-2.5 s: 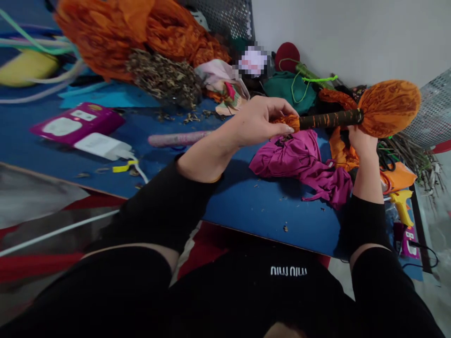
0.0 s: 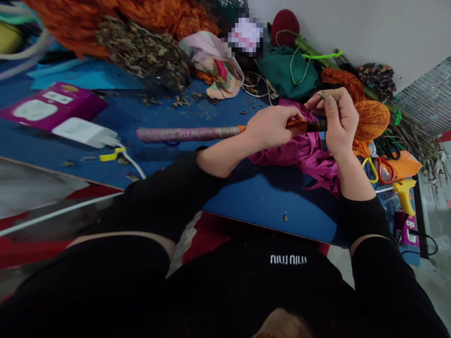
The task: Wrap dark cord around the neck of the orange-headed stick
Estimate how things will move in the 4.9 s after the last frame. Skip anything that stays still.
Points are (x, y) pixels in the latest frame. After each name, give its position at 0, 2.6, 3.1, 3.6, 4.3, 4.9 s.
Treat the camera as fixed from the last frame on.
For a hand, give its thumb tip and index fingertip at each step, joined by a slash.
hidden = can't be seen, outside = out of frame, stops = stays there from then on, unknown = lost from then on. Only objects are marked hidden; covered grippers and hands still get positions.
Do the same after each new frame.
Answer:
long stick with orange fabric head: hidden (290, 111) (287, 114) (288, 122) (288, 127) (274, 129)
thin dark cord: (321, 96) (306, 121) (309, 113) (317, 102) (326, 96) (310, 106)
right hand: (329, 93)/(313, 106) (308, 111)/(305, 131) (318, 109)/(306, 125) (325, 101)/(308, 109) (335, 91)/(317, 103) (306, 97)/(304, 112)

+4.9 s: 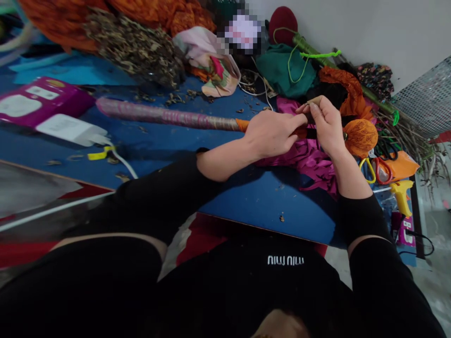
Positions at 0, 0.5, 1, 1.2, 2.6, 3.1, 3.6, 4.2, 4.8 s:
long stick with orange fabric head: (271, 129) (269, 118) (290, 109) (288, 103) (286, 120) (286, 125) (287, 130) (275, 131) (271, 120)
thin dark cord: (308, 105) (367, 105) (335, 104) (324, 104) (309, 107) (315, 98) (314, 98) (306, 107) (376, 102)
left hand: (294, 136)/(303, 125) (287, 126)/(294, 119) (293, 117)/(292, 111) (292, 112)/(291, 104) (294, 128)/(295, 126) unknown
right hand: (303, 96)/(302, 111) (366, 98)/(372, 108) unknown

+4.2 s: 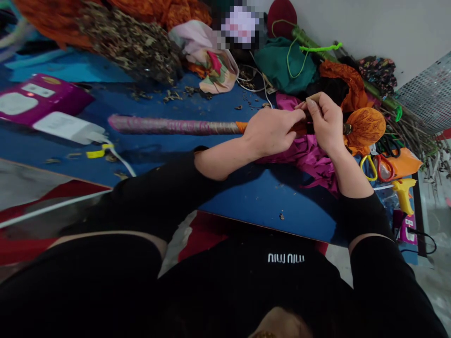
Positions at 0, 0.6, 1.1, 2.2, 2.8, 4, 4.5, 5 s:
long stick with orange fabric head: (275, 128) (270, 116) (291, 108) (287, 111) (284, 120) (275, 123) (266, 111) (292, 92)
thin dark cord: (307, 102) (378, 97) hidden (307, 114) (316, 100) (317, 97) (376, 98) (353, 108)
left hand: (293, 133)/(303, 121) (287, 122)/(295, 113) (291, 117)/(298, 108) (296, 114)/(300, 104) (292, 126)/(298, 118) (291, 128)/(300, 119) (282, 118)/(291, 110) (295, 100)/(302, 90)
right hand: (297, 94)/(305, 108) (381, 93)/(383, 101) unknown

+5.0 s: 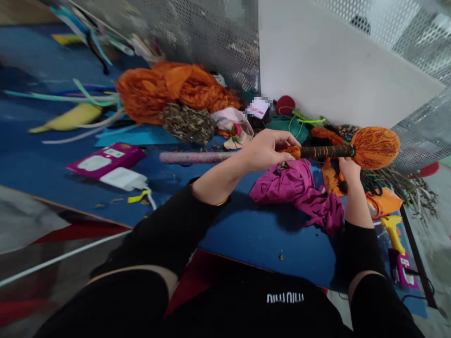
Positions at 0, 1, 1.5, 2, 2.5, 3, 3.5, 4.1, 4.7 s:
long stick with orange fabric head: (292, 153) (295, 135) (298, 139) (299, 137) (300, 144) (301, 144) (305, 148) (302, 149) (299, 150)
thin dark cord: (337, 157) (305, 145) (312, 143) (319, 143) (317, 146) (324, 140) (321, 143) (320, 143) (316, 145)
left hand: (293, 158)/(298, 151) (298, 140)/(300, 132) (300, 145)/(303, 137) (302, 144)/(304, 135) (303, 148)/(304, 135) (302, 147)/(305, 142) (308, 147)/(300, 147) (316, 156)/(314, 131) (295, 160)/(294, 157)
right hand: (332, 146)/(333, 146) (302, 144)/(303, 152) (301, 144)/(306, 143) (327, 140)/(316, 154) (322, 142)/(314, 158) (341, 132)/(329, 148) (320, 138)/(319, 147) (318, 140)/(315, 142) (316, 139)/(311, 150)

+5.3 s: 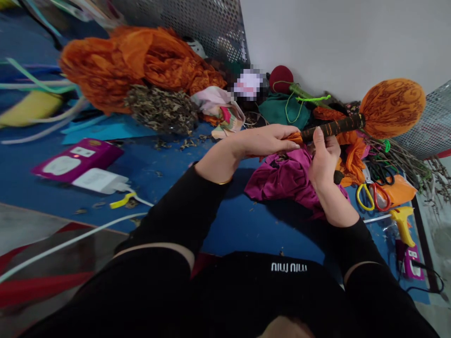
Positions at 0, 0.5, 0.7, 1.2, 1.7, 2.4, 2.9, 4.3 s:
long stick with orange fabric head: (297, 138) (301, 134) (301, 134) (300, 125) (296, 132) (292, 143) (285, 146) (281, 128)
thin dark cord: (319, 131) (325, 128) (327, 127) (328, 127) (316, 134) (330, 122) (323, 124) (332, 132)
left hand: (298, 148)/(291, 146) (299, 142)/(306, 128) (299, 140)/(301, 132) (297, 130)/(306, 113) (296, 135)/(301, 126) (302, 146)/(305, 138) (297, 150)/(300, 144) (284, 132)/(292, 127)

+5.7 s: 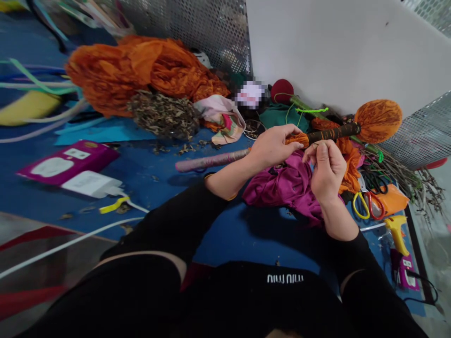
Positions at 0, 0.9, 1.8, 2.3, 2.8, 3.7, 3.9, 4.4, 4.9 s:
long stick with orange fabric head: (295, 141) (289, 150) (285, 151) (275, 134) (287, 139) (292, 135) (294, 138) (293, 140) (291, 148)
thin dark cord: (316, 145) (324, 135) (324, 135) (372, 137) (332, 142) (313, 143) (316, 140) (314, 143) (323, 138)
left hand: (298, 145)/(302, 138) (298, 153)/(302, 146) (300, 155)/(305, 148) (286, 139)/(297, 132) (291, 144)/(297, 137) (298, 139)/(304, 131) (299, 143)/(304, 132) (298, 143)/(301, 136) (299, 152)/(302, 145)
right hand: (321, 142)/(310, 157) (324, 135)/(312, 144) (323, 132)/(310, 140) (385, 135)/(382, 148) (356, 133)/(361, 146) (319, 146)/(310, 157) (321, 137)/(318, 152) (317, 141)/(309, 156) (327, 135)/(316, 141)

